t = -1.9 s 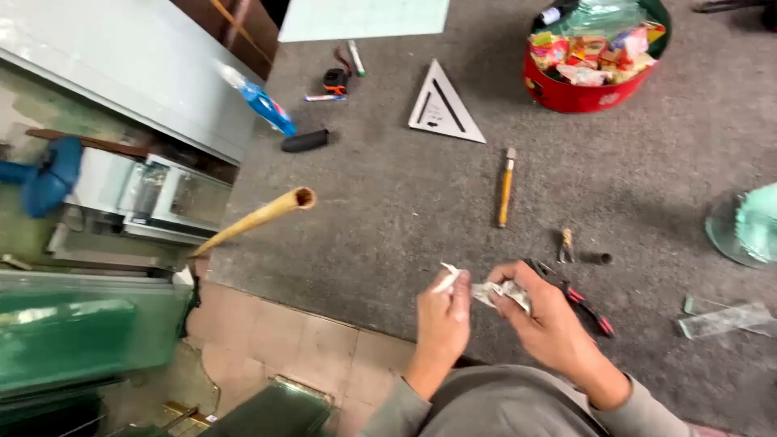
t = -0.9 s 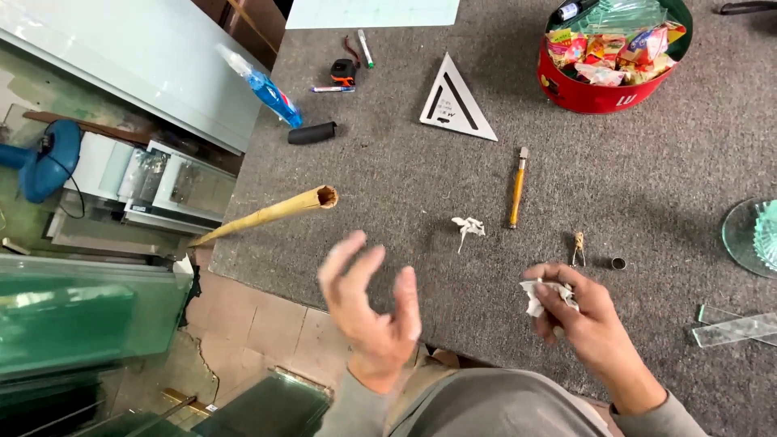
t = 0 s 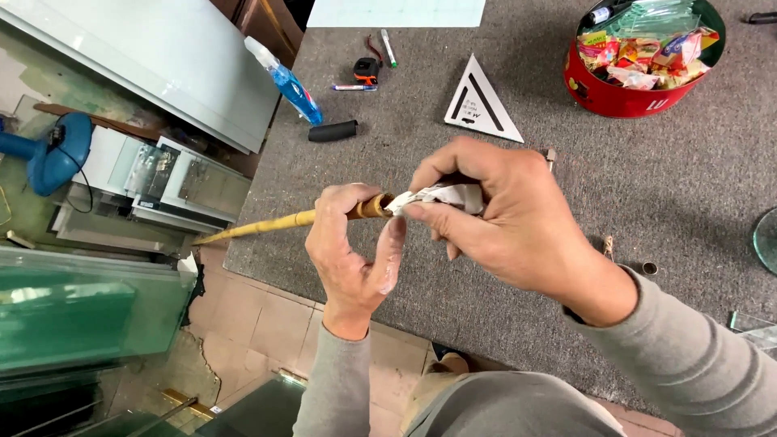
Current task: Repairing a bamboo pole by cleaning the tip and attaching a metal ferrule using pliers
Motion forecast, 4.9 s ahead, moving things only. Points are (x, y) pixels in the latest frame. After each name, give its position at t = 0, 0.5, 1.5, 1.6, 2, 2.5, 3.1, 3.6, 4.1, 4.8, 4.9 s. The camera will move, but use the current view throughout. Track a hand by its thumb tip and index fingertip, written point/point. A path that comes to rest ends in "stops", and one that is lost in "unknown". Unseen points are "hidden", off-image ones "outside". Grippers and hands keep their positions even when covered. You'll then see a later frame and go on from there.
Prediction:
bamboo pole with hollow split end: (291, 221) (289, 229) (283, 229) (280, 230) (277, 233) (278, 236) (254, 236) (239, 245) (240, 247) (308, 236) (308, 236)
bamboo pole with metal ferrule and screws: (277, 27) (277, 27) (277, 27) (277, 27) (277, 27) (277, 27) (277, 27) (277, 27) (290, 107) (241, 110) (248, 61)
red and black pliers: (611, 328) (611, 328) (611, 328) (611, 328) (611, 328) (611, 328) (611, 328) (611, 328) (611, 328) (611, 328) (609, 305)
larger crumpled white tissue: (439, 198) (414, 219) (421, 212) (417, 201) (412, 223) (417, 218) (394, 239) (378, 232) (388, 228) (495, 241) (495, 241)
left hand: (398, 215)/(379, 196) (377, 221)/(368, 217) (390, 230)/(369, 219) (385, 243)/(367, 221) (370, 241)/(365, 222) (384, 237)/(359, 226) (360, 237)/(352, 235) (364, 238)/(347, 242) (270, 10)/outside (244, 29)/(277, 104) (288, 12)/(320, 6)
right hand: (406, 208)/(417, 200) (390, 227)/(382, 231) (402, 228)/(395, 223) (387, 224)/(392, 218) (371, 250)/(374, 229) (392, 239)/(394, 235) (384, 244)/(365, 226) (353, 243)/(361, 247) (402, 234)/(369, 236) (611, 342)/(619, 318) (600, 347)/(615, 314)

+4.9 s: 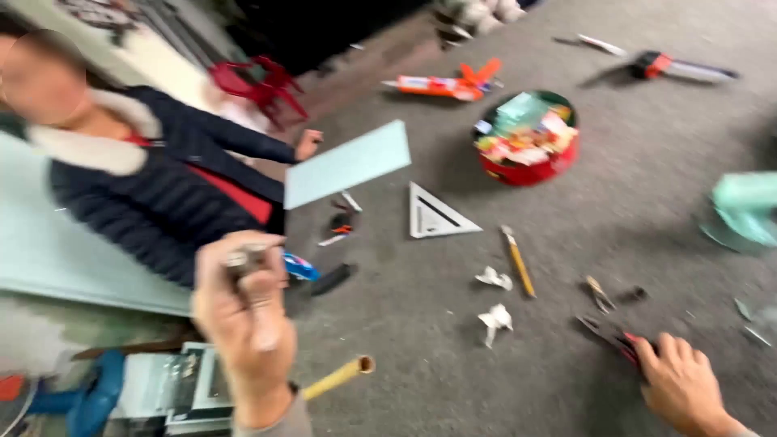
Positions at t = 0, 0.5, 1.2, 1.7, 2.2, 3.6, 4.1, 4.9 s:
bamboo pole with metal ferrule and screws: (245, 265) (265, 253) (209, 330) (217, 323) (223, 327) (231, 330) (274, 249) (278, 257)
red and black pliers: (617, 339) (478, 353) outside outside (205, 424) (305, 324) (324, 325) (338, 319)
left hand: (254, 270)/(273, 247) (226, 290)/(265, 263) (222, 295)/(268, 258) (228, 281)/(266, 257) (256, 268)/(271, 256) (248, 267)/(262, 238) (306, 291)/(257, 290) (315, 281)/(270, 290)
right hand: (649, 385)/(639, 345) (533, 395)/(516, 375) outside outside/(360, 426) outside (386, 334)/(383, 313) (394, 350)/(391, 318) (397, 352)/(401, 320)

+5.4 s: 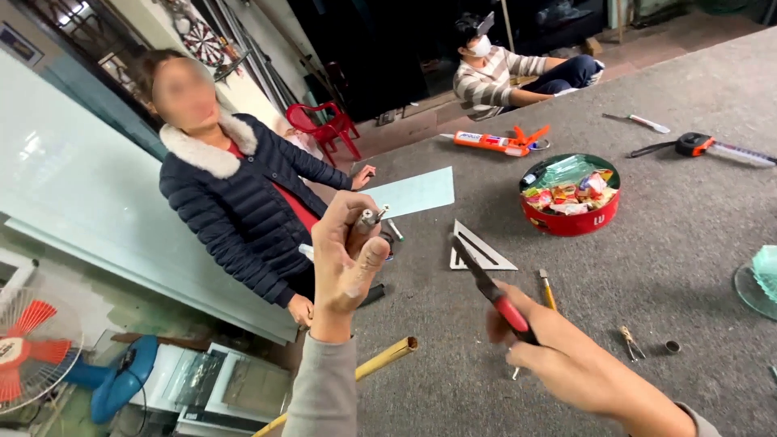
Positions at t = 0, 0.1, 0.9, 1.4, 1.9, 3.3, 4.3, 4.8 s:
bamboo pole with metal ferrule and screws: (362, 228) (361, 231) (354, 230) (320, 294) (324, 294) (360, 207) (369, 205) (372, 210)
red and black pliers: (492, 291) (516, 326) (455, 326) (404, 289) (396, 284) (440, 306) (425, 232) (432, 234)
left hand: (377, 241)/(376, 222) (376, 244)/(376, 220) (367, 234)/(377, 227) (361, 230)/(378, 236) (366, 240)/(376, 222) (370, 210)/(379, 202) (381, 198)/(389, 194) (416, 204)/(392, 220)
right hand: (514, 359)/(492, 331) (534, 388)/(524, 376) (510, 412)/(470, 387) (447, 358)/(426, 340) (422, 375)/(424, 337) (472, 375)/(453, 355) (447, 279)/(441, 256) (451, 286)/(448, 258)

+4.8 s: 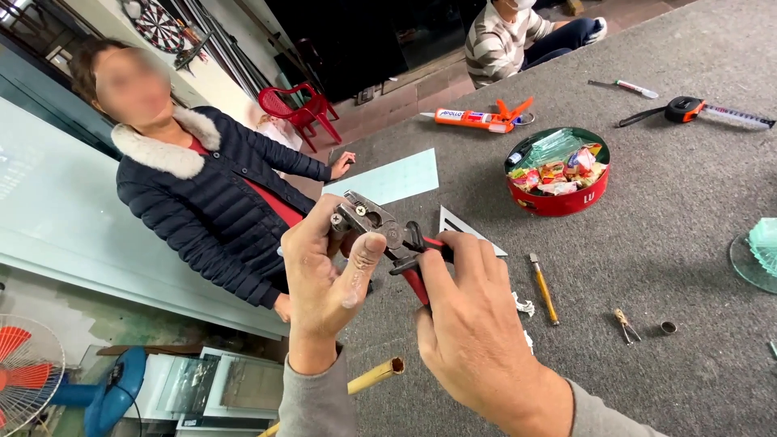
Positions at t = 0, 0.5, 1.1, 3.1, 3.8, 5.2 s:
bamboo pole with metal ferrule and screws: (336, 227) (352, 225) (363, 222) (244, 229) (314, 261) hidden
red and black pliers: (408, 251) (419, 254) (428, 249) hidden (652, 398) (641, 400)
larger crumpled white tissue: (528, 341) (528, 341) (528, 341) (528, 341) (528, 341) (565, 412)
left hand: (379, 233)/(355, 246) (407, 236)/(365, 251) (419, 229)/(380, 243) (248, 262)/(160, 236) (408, 370)/(390, 349) (560, 415)/(558, 413)
right hand: (434, 311)/(428, 280) (435, 304)/(440, 247) (449, 318)/(457, 291) unknown

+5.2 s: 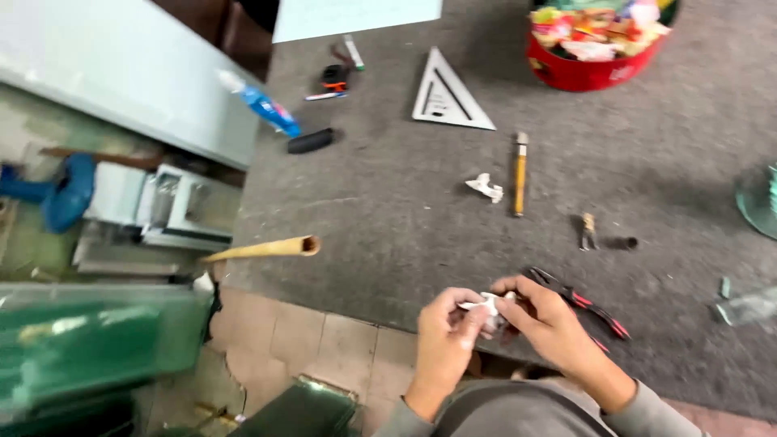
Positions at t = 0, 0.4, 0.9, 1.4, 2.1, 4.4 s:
bamboo pole with hollow split end: (265, 249) (265, 249) (231, 249) (240, 249) (253, 249) hidden
larger crumpled white tissue: (487, 310) (393, 291) (271, 239) (253, 235) (331, 228) hidden
left hand: (482, 308)/(482, 305) (344, 295)/(315, 279) (292, 248)/(298, 239) (289, 255)/(292, 248) (295, 257)/(292, 262) (317, 247)/(326, 238)
right hand: (496, 302)/(490, 300) (431, 286)/(428, 285) (342, 248)/(353, 245) (322, 263)/(322, 252) (357, 276)/(365, 265) (311, 247)/(302, 231)

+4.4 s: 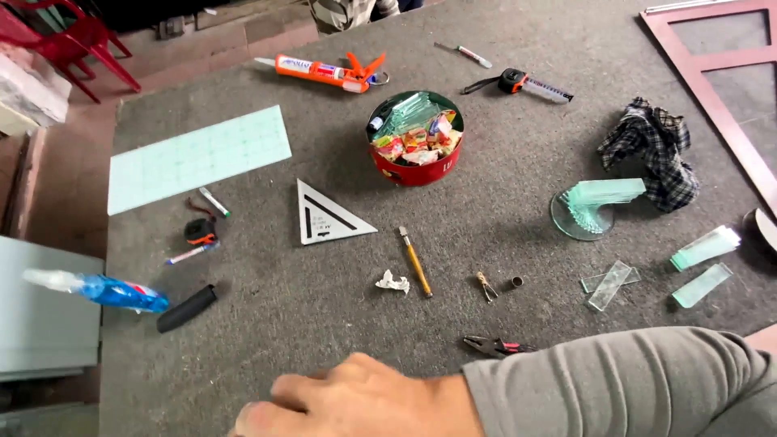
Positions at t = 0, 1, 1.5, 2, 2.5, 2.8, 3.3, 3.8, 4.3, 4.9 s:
larger crumpled white tissue: hidden (281, 401) (291, 399) (294, 410) (284, 421) (280, 414) hidden hidden hidden hidden
left hand: outside/(296, 421) outside/(256, 423) outside outside outside outside outside outside outside outside/(250, 436)
right hand: outside/(270, 433) (300, 412)/(290, 403) (304, 405)/(312, 407) (297, 424)/(304, 419) (290, 429)/(279, 418) (281, 431)/(283, 421) (322, 395)/(300, 403) (318, 419)/(305, 407) (340, 436)/(281, 424) (363, 392)/(360, 384)

